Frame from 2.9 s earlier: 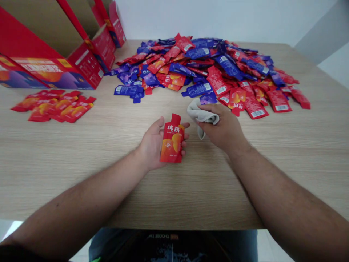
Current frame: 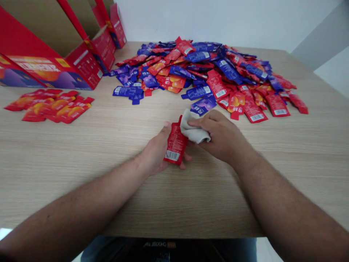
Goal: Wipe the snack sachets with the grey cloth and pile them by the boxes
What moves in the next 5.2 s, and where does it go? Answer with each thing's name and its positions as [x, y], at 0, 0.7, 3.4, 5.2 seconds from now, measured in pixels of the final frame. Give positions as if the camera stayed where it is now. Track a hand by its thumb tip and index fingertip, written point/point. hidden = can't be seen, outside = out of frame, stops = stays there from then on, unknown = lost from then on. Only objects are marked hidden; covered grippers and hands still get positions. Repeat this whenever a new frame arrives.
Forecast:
grey cloth: [193, 128] [198, 125] hidden [323, 241]
red and orange snack sachet: [176, 143] [155, 124] hidden hidden
left hand: [169, 123]/[191, 133] [161, 116]/[163, 118] [124, 168]/[128, 156] [124, 169]/[128, 156]
right hand: [193, 143]/[185, 129] [197, 131]/[191, 120] unknown

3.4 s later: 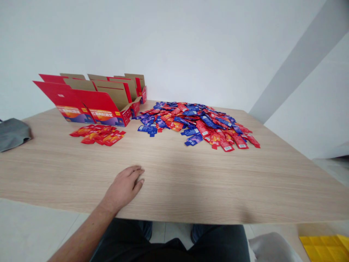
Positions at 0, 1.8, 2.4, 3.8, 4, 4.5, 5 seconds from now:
grey cloth: hidden [267, 219] [237, 137] [237, 141] [237, 141] [215, 142] [189, 150]
red and orange snack sachet: [215, 139] [215, 139] [215, 139] [215, 142] [212, 156] [182, 173] [183, 167]
left hand: [141, 179]/[143, 171] [142, 178]/[143, 171] [139, 179]/[141, 173] [220, 165]/[214, 152] [206, 182]/[205, 170] [177, 174]/[175, 165] [177, 161]/[170, 157]

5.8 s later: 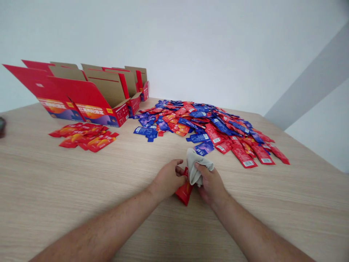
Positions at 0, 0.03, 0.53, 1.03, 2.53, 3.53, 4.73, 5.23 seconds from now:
grey cloth: [196, 166] [196, 166] [194, 166] [195, 162] [188, 168] [185, 171] [191, 164] [186, 169]
red and orange snack sachet: [184, 188] [184, 188] [183, 202] [177, 171] [176, 180] stops
left hand: [185, 179]/[183, 163] [185, 178]/[185, 164] [183, 187]/[186, 189] [175, 163]/[175, 161] [174, 159]/[190, 167] [172, 157]/[190, 165] [173, 157]/[190, 168] [173, 157]/[191, 167]
right hand: [193, 162]/[193, 162] [193, 163]/[194, 162] [192, 164]/[195, 162] [196, 170]/[188, 157] [189, 181]/[180, 164] [188, 178]/[179, 164] [191, 174]/[183, 161] [189, 177]/[181, 163]

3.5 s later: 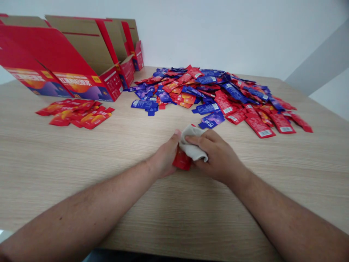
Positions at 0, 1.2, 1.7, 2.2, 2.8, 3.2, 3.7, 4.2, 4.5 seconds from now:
grey cloth: [192, 143] [199, 135] [194, 141] [198, 135] [197, 134] [197, 135] [191, 143] [198, 136] [197, 137]

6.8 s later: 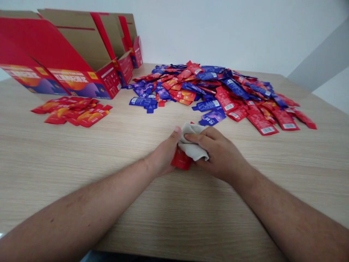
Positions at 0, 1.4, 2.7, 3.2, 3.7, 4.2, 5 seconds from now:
grey cloth: [192, 142] [185, 154] [193, 142] [191, 145] [195, 140] [194, 137] [195, 136]
red and orange snack sachet: [183, 151] [178, 141] [182, 150] stops
left hand: [177, 127]/[198, 133] [171, 123]/[187, 129] [177, 128]/[195, 136] [177, 129]/[196, 135] [178, 129]/[196, 134] [178, 126]/[198, 134] [179, 128]/[198, 136]
right hand: [196, 150]/[186, 134] [187, 167]/[175, 153] [193, 154]/[183, 138] [193, 154]/[183, 139] [195, 151]/[186, 136] stops

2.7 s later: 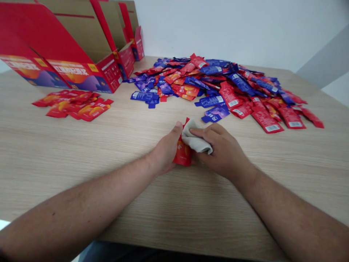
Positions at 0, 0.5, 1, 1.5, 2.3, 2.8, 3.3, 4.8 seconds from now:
grey cloth: [195, 138] [193, 141] [197, 136] [197, 133] [198, 132] [194, 142] [201, 130] [188, 154]
red and orange snack sachet: [184, 146] [184, 147] [184, 147] [185, 145] [185, 147] [184, 149] [185, 146] [185, 137]
right hand: [195, 150]/[186, 134] [195, 151]/[185, 135] [197, 147]/[188, 131] [197, 145]/[189, 130] [198, 146]/[189, 130] [196, 148]/[187, 131] [198, 145]/[190, 129] [190, 162]/[178, 150]

